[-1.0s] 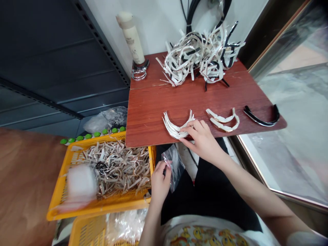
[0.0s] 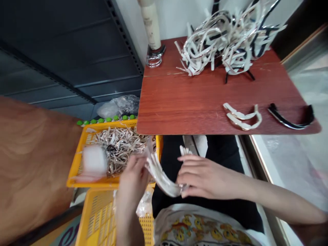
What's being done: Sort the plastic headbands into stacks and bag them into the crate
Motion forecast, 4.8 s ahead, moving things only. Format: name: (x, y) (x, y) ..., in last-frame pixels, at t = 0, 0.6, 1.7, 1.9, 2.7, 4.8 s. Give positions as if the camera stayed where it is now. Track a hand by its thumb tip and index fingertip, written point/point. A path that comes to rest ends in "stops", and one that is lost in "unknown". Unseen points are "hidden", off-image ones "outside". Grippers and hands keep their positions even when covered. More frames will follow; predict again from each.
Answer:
stack of white headbands: (170, 188) (180, 172) (175, 173) (172, 168) (168, 165) hidden
clear zip bag: (150, 156) (154, 160) (153, 161) (154, 164) (158, 159) hidden
left hand: (150, 166)/(154, 163) (165, 165)/(171, 153) (164, 166)/(169, 155) (163, 165)/(165, 153) (169, 165)/(169, 158) unknown
right hand: (181, 193)/(177, 184) (186, 177)/(186, 176) (178, 176)/(178, 174) (178, 172)/(178, 170) (174, 169)/(174, 163) (164, 183)/(163, 183)

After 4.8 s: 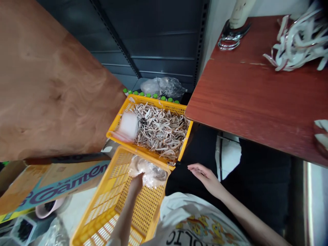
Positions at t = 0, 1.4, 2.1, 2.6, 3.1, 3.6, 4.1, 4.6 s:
stack of white headbands: hidden hidden (268, 115) (248, 123) (253, 125) stops
white headband: hidden (307, 48) (278, 73) (253, 105) hidden hidden hidden hidden
white headband: hidden hidden hidden hidden (297, 68) outside (259, 108) hidden
right hand: (192, 170)/(188, 169) (320, 46)/(318, 51) (309, 85)/(313, 73) (256, 109)/(251, 113) (294, 75)/(291, 72) outside (260, 100)/(262, 102) (282, 74)/(275, 70)

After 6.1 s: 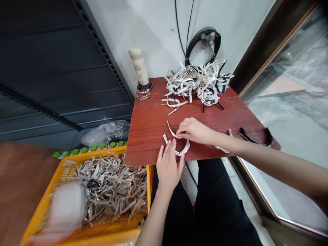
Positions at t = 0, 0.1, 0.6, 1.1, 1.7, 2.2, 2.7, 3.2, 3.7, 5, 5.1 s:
white headband: (175, 136) (173, 144) hidden hidden hidden hidden hidden hidden hidden hidden hidden
white headband: (177, 107) (177, 107) (175, 109) (181, 113) (177, 130) hidden hidden hidden hidden hidden hidden
white headband: hidden hidden hidden (175, 109) (175, 113) (172, 115) (180, 144) hidden hidden hidden hidden
white headband: hidden hidden hidden hidden hidden hidden (167, 97) (160, 98) (177, 132) hidden hidden
white headband: hidden hidden hidden hidden hidden hidden hidden hidden hidden (171, 107) (175, 99)
left hand: (182, 155)/(177, 142) (182, 155)/(177, 141) (180, 156)/(182, 152) (181, 155)/(182, 154) (180, 154)/(182, 152) (180, 155)/(182, 146) stops
right hand: (179, 138)/(178, 138) (178, 144)/(179, 147) (177, 110)/(174, 110) (186, 101)/(189, 99) (179, 131)/(178, 133) (171, 116)/(171, 115) (180, 130)/(175, 133) (161, 100)/(160, 103) (187, 120)/(187, 120) (178, 109)/(177, 112) (180, 102)/(179, 104)

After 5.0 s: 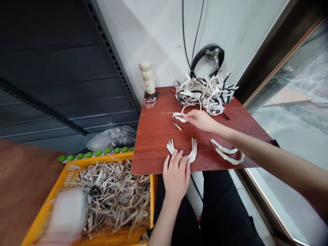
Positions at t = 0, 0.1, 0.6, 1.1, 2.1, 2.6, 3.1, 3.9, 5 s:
white headband: (178, 116) (181, 108) stops
left hand: (187, 164)/(188, 157) (187, 164)/(188, 157) (187, 164)/(188, 157) (187, 164)/(183, 154) (187, 164)/(185, 157) (187, 164)/(182, 156) (187, 164)/(183, 158) (187, 164)/(182, 155) (106, 192)/(96, 189)
right hand: (185, 119)/(183, 120) (187, 111)/(185, 114) (192, 111)/(191, 114) (189, 150)/(187, 153) (186, 152)/(184, 154) (185, 152)/(182, 151) (185, 151)/(185, 153) (186, 157)/(185, 158) (189, 169)/(182, 156)

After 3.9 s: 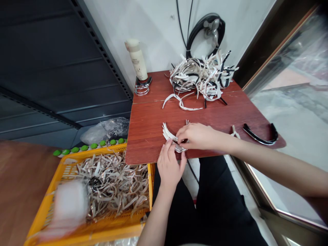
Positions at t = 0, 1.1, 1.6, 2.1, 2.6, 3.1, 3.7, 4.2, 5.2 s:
stack of white headbands: (176, 145) (183, 149) (184, 149) (182, 151) (181, 148) stops
clear zip bag: hidden hidden hidden (79, 215) (173, 190) (177, 184) (182, 176) (190, 173) (185, 183)
left hand: (182, 153)/(176, 144) (101, 184)/(91, 181) unknown
right hand: (181, 146)/(180, 146) (184, 158)/(176, 145) (184, 159)/(179, 145) (184, 161)/(178, 151) (191, 186)/(182, 187) (190, 191)/(189, 194) (189, 192)/(190, 192) (193, 176)/(193, 180) (190, 187)/(189, 189)

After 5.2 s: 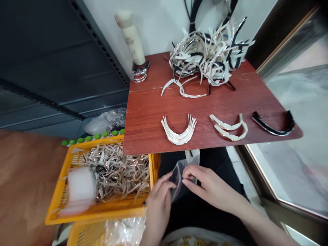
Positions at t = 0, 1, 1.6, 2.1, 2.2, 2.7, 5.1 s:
stack of white headbands: (179, 139) (171, 179) (170, 182) (165, 192) (166, 191) (176, 171) hidden
clear zip bag: (182, 174) (153, 176) (149, 177) (148, 191) (148, 190) (165, 168) hidden
left hand: (165, 187)/(174, 186) (159, 182)/(158, 168) (162, 178)/(163, 169) (162, 185)/(165, 173) (164, 189)/(166, 175) (174, 178)/(176, 164) (104, 209)/(101, 204)
right hand: (187, 179)/(186, 181) (176, 190)/(177, 187) (174, 171)/(178, 168) (169, 190)/(170, 193) (170, 191)/(168, 188) (179, 176)/(177, 169) (188, 130)/(181, 126)

